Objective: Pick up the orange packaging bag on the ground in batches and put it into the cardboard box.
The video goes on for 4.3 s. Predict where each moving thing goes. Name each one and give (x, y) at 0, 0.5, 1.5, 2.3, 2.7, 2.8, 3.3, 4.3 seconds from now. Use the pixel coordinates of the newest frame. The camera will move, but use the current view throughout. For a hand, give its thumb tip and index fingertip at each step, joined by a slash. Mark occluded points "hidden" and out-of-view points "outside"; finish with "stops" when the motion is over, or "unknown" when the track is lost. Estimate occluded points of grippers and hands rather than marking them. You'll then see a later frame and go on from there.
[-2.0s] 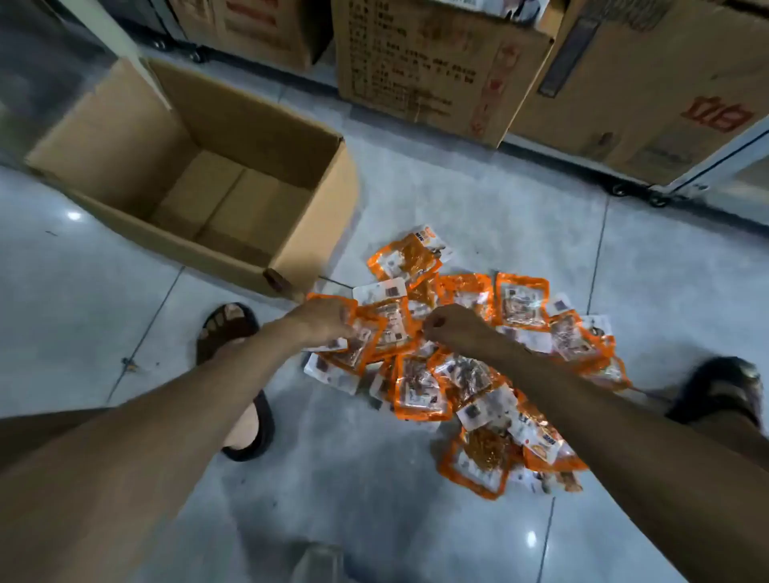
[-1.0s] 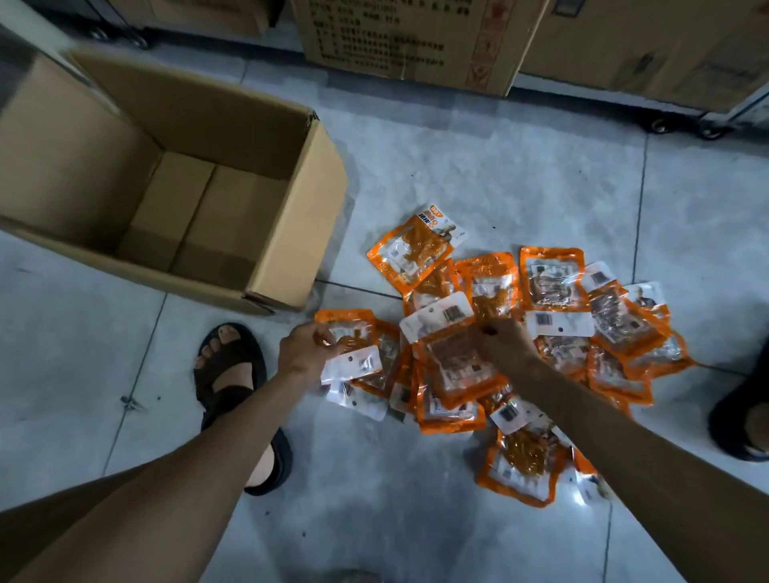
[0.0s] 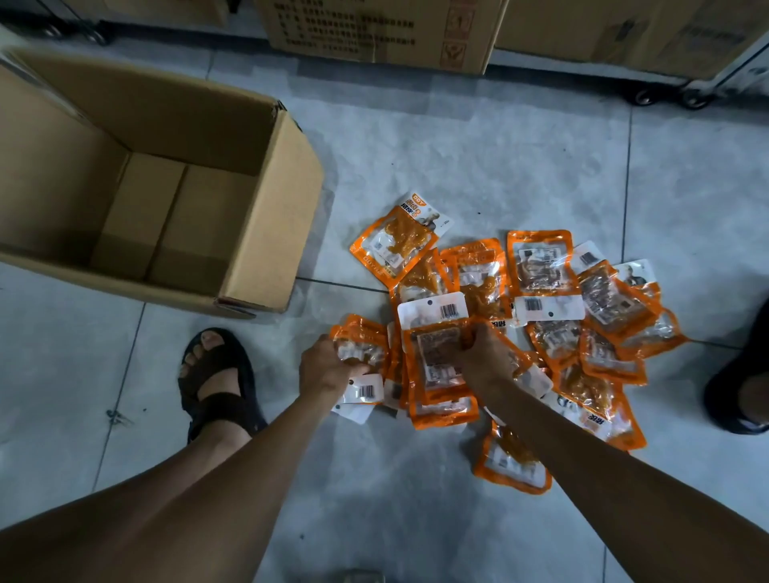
bunch of orange snack packets: (359, 363) (359, 296) outside (119, 197) (124, 209) (128, 199) (202, 229) (200, 240)
orange snack packet: (437, 347) (451, 305) (140, 149) (230, 257) (237, 252) (235, 250) (246, 245) (246, 245)
left hand: (370, 365)/(344, 347) (375, 300)/(338, 261) outside (107, 198)/(109, 180) (111, 214)/(114, 196) (114, 209)/(116, 191) (187, 223)/(177, 211) (440, 269)/(429, 248)
right hand: (442, 338)/(458, 327) (453, 293)/(445, 254) (155, 138)/(141, 120) (239, 249)/(238, 237) (242, 271)/(234, 260) (248, 259)/(243, 251) (228, 162)/(213, 160) (510, 368)/(515, 335)

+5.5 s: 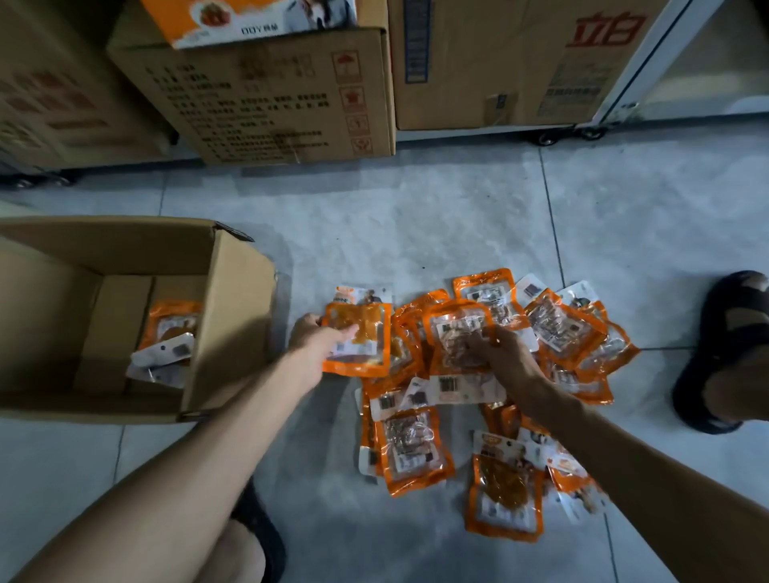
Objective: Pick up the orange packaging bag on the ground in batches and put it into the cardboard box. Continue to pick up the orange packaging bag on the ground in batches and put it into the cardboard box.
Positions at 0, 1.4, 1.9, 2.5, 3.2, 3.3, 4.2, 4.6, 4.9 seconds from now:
orange snack packet: (358, 333) (314, 289) (56, 277) (41, 331) (84, 330) (105, 322) (166, 335) stops
orange snack packet: (463, 351) (377, 298) (213, 304) (196, 328) (202, 339) (208, 329) stops
left hand: (363, 334)/(343, 328) (325, 284)/(316, 269) (35, 256)/(53, 253) (23, 320)/(51, 319) (74, 314)/(85, 312) (95, 308)/(105, 305) (141, 281)/(125, 259) (318, 291)/(304, 270) (397, 360)/(357, 352)
right hand: (467, 336)/(467, 340) (390, 280)/(380, 281) (222, 288)/(223, 300) (175, 300)/(193, 293) (162, 309)/(173, 308) (149, 295)/(155, 297) (269, 249)/(243, 246) (452, 328)/(440, 324) (499, 381)/(504, 377)

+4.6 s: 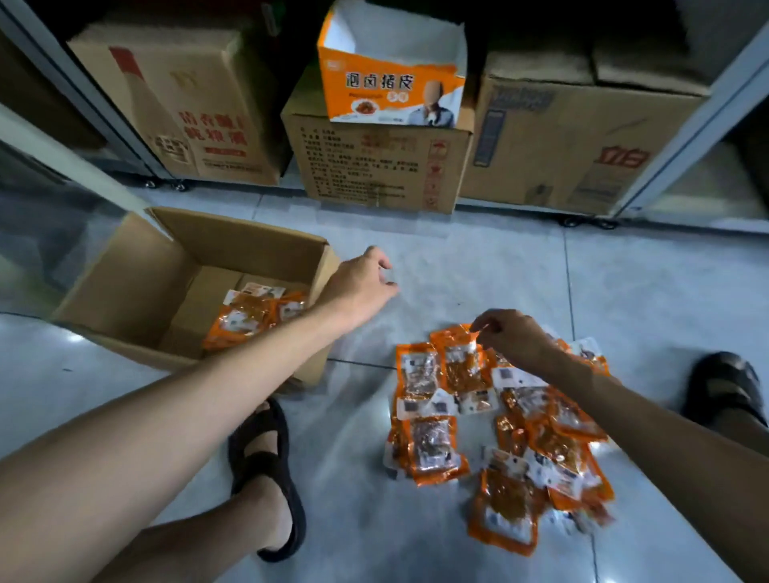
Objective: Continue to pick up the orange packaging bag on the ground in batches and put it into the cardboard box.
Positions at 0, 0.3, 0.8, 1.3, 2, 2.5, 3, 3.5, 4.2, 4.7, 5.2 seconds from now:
bunch of orange snack packets: (419, 379) (419, 379) (421, 374) (396, 357) (436, 426) (439, 433) (404, 357) (264, 251) (157, 290) (208, 290) (238, 318)
orange snack packet: (510, 336) (510, 336) (508, 340) (519, 334) (502, 429) (480, 451) (463, 375) (378, 276) (279, 330) (288, 329) (288, 329)
left hand: (402, 293)/(391, 278) (434, 367)/(400, 358) (432, 375)/(400, 359) (404, 359)/(399, 355) (445, 417)/(404, 405) (445, 426)/(421, 414) (409, 352)/(405, 348) (260, 243)/(268, 246) (160, 281)/(171, 283) (214, 280)/(216, 283) (239, 308)/(219, 309)
right hand: (488, 343)/(478, 340) (515, 401)/(518, 399) (505, 345)/(534, 328) (525, 325)/(533, 333) (501, 417)/(505, 412) (472, 430)/(467, 429) (456, 352)/(452, 349) (385, 253)/(379, 253) (267, 321)/(266, 317) (282, 291)/(277, 289) (297, 276)/(283, 278)

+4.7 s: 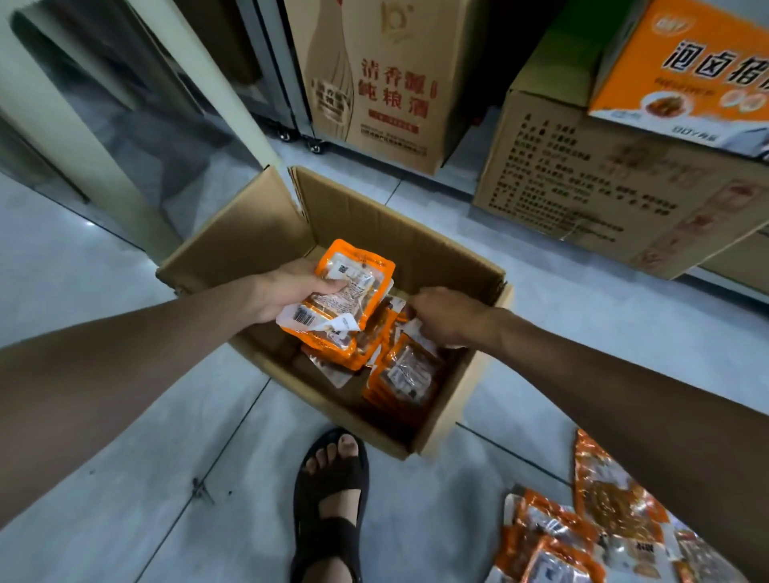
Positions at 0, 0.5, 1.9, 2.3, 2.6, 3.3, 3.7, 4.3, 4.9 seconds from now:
bunch of orange snack packets: (340, 296) (353, 333) (352, 341) stops
bunch of orange snack packets: (555, 557) (555, 557) outside outside (541, 573) (540, 563) (543, 565) (561, 555) (575, 382)
orange snack packet: hidden hidden outside (691, 540) (639, 513) (638, 532) (696, 582) outside outside
left hand: (349, 285)/(347, 286) (357, 321)/(331, 310) outside/(531, 533) outside/(540, 562) (537, 557)/(523, 554) (552, 565)/(508, 516) (556, 561)/(508, 513) (569, 555)/(547, 526) (569, 362)/(544, 342)
right hand: (422, 321)/(413, 314) (463, 319)/(443, 315) outside (665, 505)/(665, 479) (623, 514)/(669, 477) (619, 529)/(632, 506) (670, 570)/(678, 551) (688, 580)/(670, 560) outside/(723, 386)

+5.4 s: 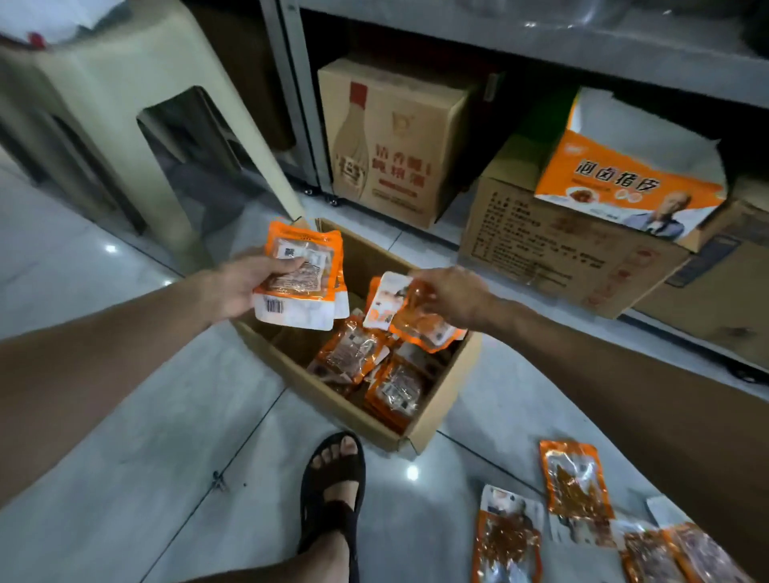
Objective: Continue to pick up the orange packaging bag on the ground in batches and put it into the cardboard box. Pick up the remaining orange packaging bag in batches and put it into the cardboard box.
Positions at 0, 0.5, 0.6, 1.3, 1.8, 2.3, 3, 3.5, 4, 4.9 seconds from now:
bunch of orange snack packets: (302, 275) (326, 308) (331, 310) (357, 350) stops
orange snack packet: (415, 311) (388, 366) (391, 370) (417, 362) (417, 362) hidden hidden hidden hidden hidden
bunch of orange snack packets: (508, 536) (508, 536) (508, 536) (508, 536) (508, 536) (508, 536) (502, 545) (543, 485) (567, 490) (555, 488)
orange snack packet: (722, 559) (722, 559) (722, 559) (722, 559) (722, 559) (722, 559) (697, 550) (707, 562) outside (641, 564)
left hand: (306, 265)/(309, 262) (330, 304)/(332, 299) (337, 305)/(338, 299) (358, 337)/(347, 324) (455, 310)/(452, 294) (600, 505)/(578, 476) (529, 559)/(471, 498) (565, 495)/(549, 478) (589, 493)/(549, 473) (559, 481)/(561, 479)
right hand: (416, 307)/(405, 279) (393, 368)/(387, 354) (395, 364)/(385, 352) (453, 340)/(438, 334) (575, 391)/(560, 382) outside (686, 557)/(736, 541) (709, 566)/(726, 571) (710, 579)/(721, 582) (642, 547)/(654, 562)

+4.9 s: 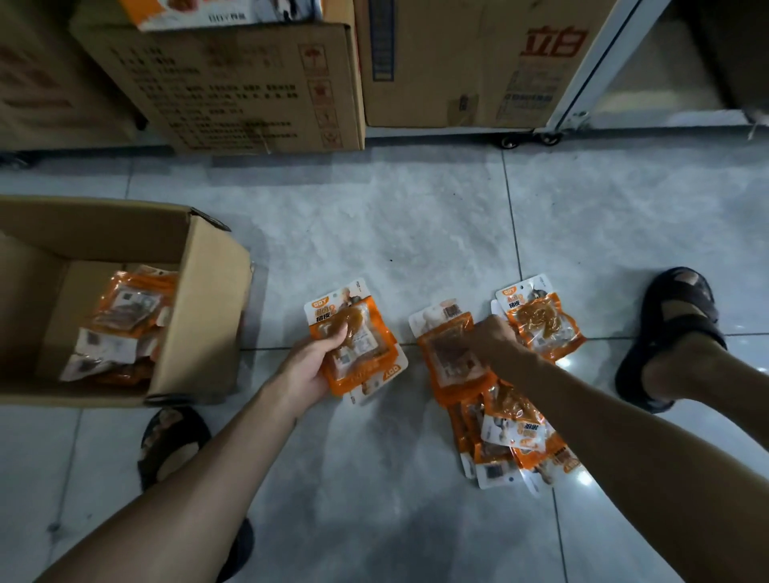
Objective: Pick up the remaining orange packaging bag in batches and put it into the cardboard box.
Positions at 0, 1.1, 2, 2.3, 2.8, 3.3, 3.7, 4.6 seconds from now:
bunch of orange snack packets: (353, 340) (212, 310) outside (18, 316) (44, 301) (106, 318) (118, 325) (118, 325)
orange snack packet: (452, 352) (325, 297) (119, 285) (169, 316) (179, 310) (179, 310) (179, 310) hidden
left hand: (351, 333)/(358, 328) (196, 301)/(220, 286) outside (5, 303)/(16, 288) (38, 291)/(46, 273) (89, 307)/(61, 293) (123, 243)/(111, 221) (466, 364)/(445, 350)
right hand: (444, 340)/(461, 344) (297, 301)/(298, 288) (68, 290)/(104, 269) (147, 305)/(166, 297) (131, 260)/(106, 241) (172, 259)/(141, 250) (273, 250)/(248, 247) (525, 330)/(562, 304)

